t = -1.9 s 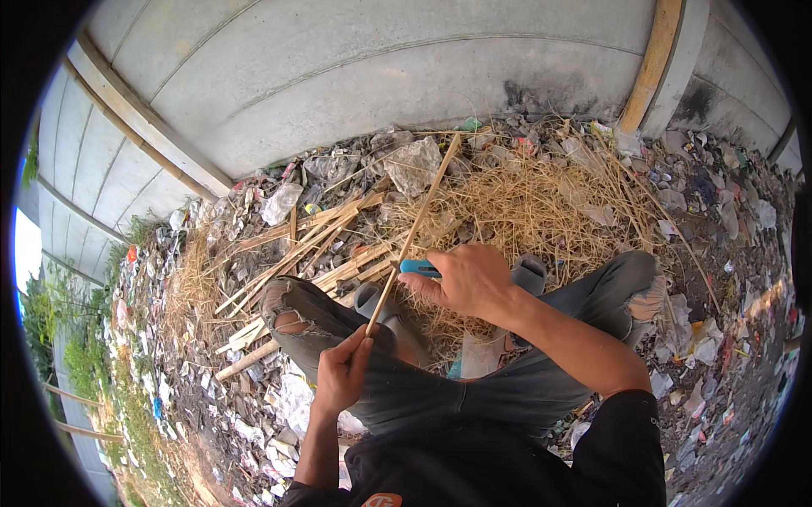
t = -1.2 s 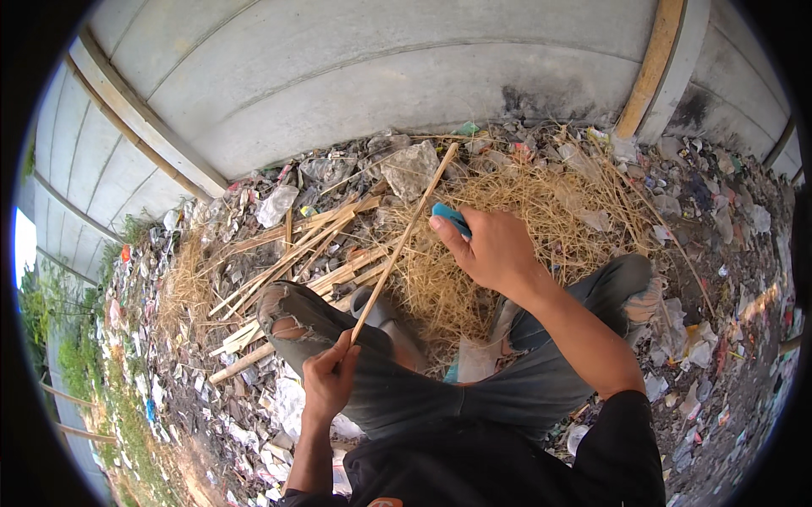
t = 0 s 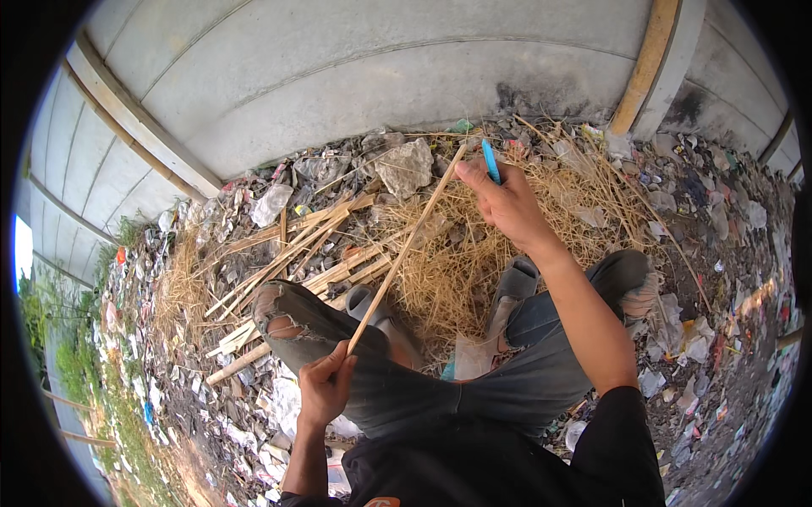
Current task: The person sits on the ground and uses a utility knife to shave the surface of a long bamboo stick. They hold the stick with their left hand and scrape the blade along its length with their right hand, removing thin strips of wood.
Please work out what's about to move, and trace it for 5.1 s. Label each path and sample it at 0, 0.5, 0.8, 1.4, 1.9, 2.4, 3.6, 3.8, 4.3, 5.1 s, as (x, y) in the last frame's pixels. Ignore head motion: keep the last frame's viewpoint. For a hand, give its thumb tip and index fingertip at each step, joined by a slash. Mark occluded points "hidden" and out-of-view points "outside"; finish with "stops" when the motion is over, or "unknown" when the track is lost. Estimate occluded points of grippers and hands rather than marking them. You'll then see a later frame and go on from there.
long thin bamboo stick: (397, 262) (411, 259) (418, 261) (392, 256) (398, 253) (405, 250) (405, 238) (406, 236) (405, 232) (433, 221)
blue utility knife: (491, 164) (474, 184) (553, 153) (495, 167) (495, 155) (440, 219) hidden hidden (414, 269) (434, 258)
left hand: (351, 358)/(348, 340) (361, 356)/(357, 335) (329, 365)/(325, 344) (321, 358)/(316, 342) (335, 350)/(331, 334) (362, 329)/(359, 315) (386, 307)/(381, 290) (385, 306)/(386, 291) (384, 303)/(387, 288) (417, 268)/(410, 252)
right hand: (463, 166)/(467, 196) (443, 198)/(450, 222) (530, 129)/(516, 141) (486, 166)/(492, 182) (472, 166)/(479, 190) (437, 211)/(447, 233) (398, 274)/(415, 292) (402, 274)/(420, 293) (403, 276)/(422, 292) (426, 247)/(434, 248)

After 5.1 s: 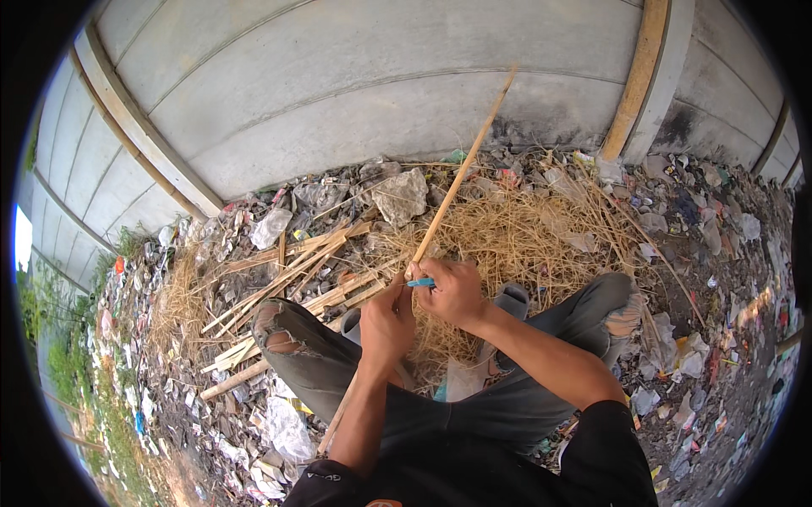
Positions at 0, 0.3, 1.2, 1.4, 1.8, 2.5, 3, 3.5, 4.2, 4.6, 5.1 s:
long thin bamboo stick: (422, 248) (435, 249) (407, 241) (406, 242) (406, 245) (403, 250) (408, 257) (400, 260) (408, 261) (409, 273) (409, 270)
blue utility knife: (422, 283) (434, 286) (464, 222) (427, 263) (411, 281) (405, 285) (406, 289) (420, 285) (406, 301) (399, 309) (403, 303)
left hand: (407, 292)/(401, 277) (413, 289)/(410, 275) (386, 287)/(409, 290) (385, 288)/(406, 290) (386, 293)/(396, 298) (386, 301)/(381, 290) (387, 299)/(387, 299) (375, 308)/(388, 320) (383, 313)/(376, 302) (381, 320)/(377, 311) (376, 312)/(390, 322)
right hand: (415, 272)/(422, 273) (425, 275)/(431, 274) (443, 233)/(456, 242) (419, 264)/(436, 266) (403, 285)/(430, 297) (399, 290)/(422, 307) (401, 295)/(421, 296) (406, 293)/(423, 292) (398, 297)/(423, 322) (394, 312)/(415, 323) (396, 310)/(415, 297)

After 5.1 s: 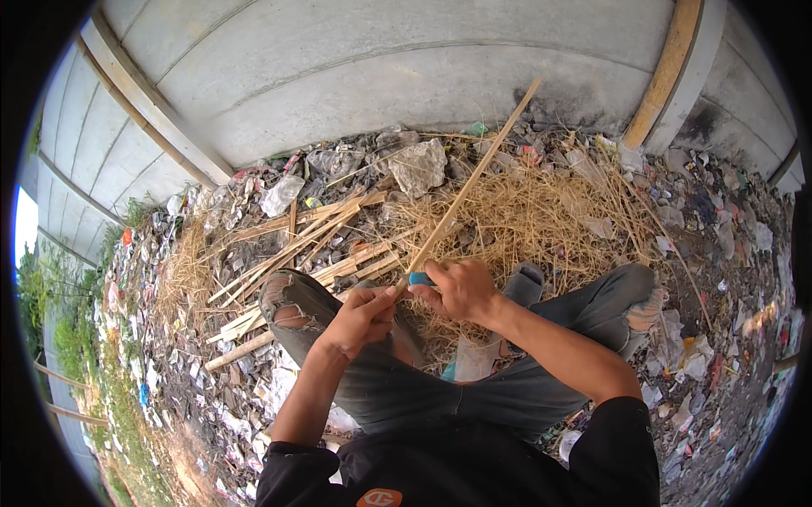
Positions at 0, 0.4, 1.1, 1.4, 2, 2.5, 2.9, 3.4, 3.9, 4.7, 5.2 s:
long thin bamboo stick: (429, 245) (407, 235) (415, 241) stops
blue utility knife: (421, 279) (425, 274) (439, 245) (415, 283) (472, 212) (430, 250) (433, 245) (429, 241) (446, 220) (427, 243) (455, 215)
left hand: (392, 288)/(407, 299) (386, 288)/(395, 286) (388, 300)/(392, 296) (387, 295)/(398, 302) (381, 309)/(400, 316) (385, 308)/(403, 311) (378, 314)/(393, 318) (368, 318)/(382, 320) (361, 331)/(374, 328) (354, 340)/(367, 333) (352, 348)/(362, 338)
right hand: (413, 287)/(434, 273) (413, 279)/(427, 288) (421, 259)/(440, 253) (404, 288)/(429, 292) (458, 216)/(474, 226) (418, 263)/(443, 261) (423, 251)/(445, 250) (414, 261)/(436, 257) (435, 229)/(457, 227) (418, 256)/(445, 250) (437, 230)/(464, 232)

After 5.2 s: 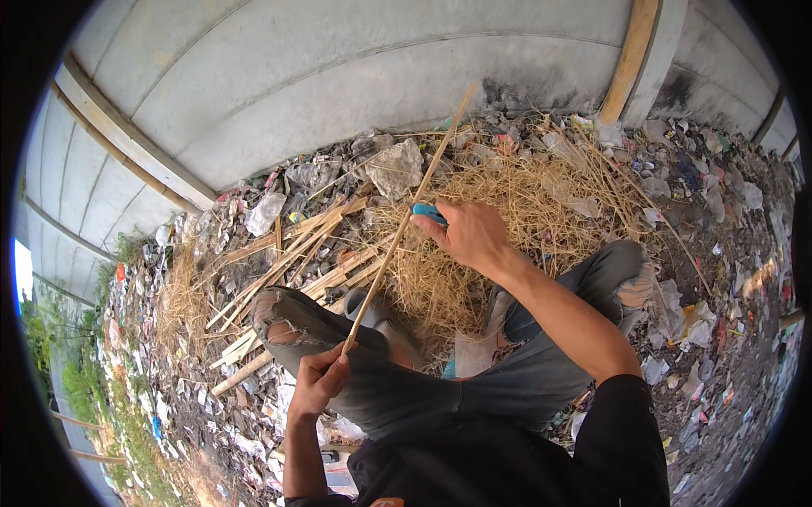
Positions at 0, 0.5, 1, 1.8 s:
long thin bamboo stick: (397, 238) (391, 235) (377, 230) (393, 255)
blue utility knife: (430, 213) (428, 201) (465, 164) (412, 249)
left hand: (344, 357)/(354, 345) (340, 361)/(350, 348) (330, 371)/(340, 356) (375, 307)/(385, 308)
right hand: (413, 230)/(442, 228) (411, 223)/(443, 214) (451, 164)/(464, 183) (390, 253)/(406, 262)

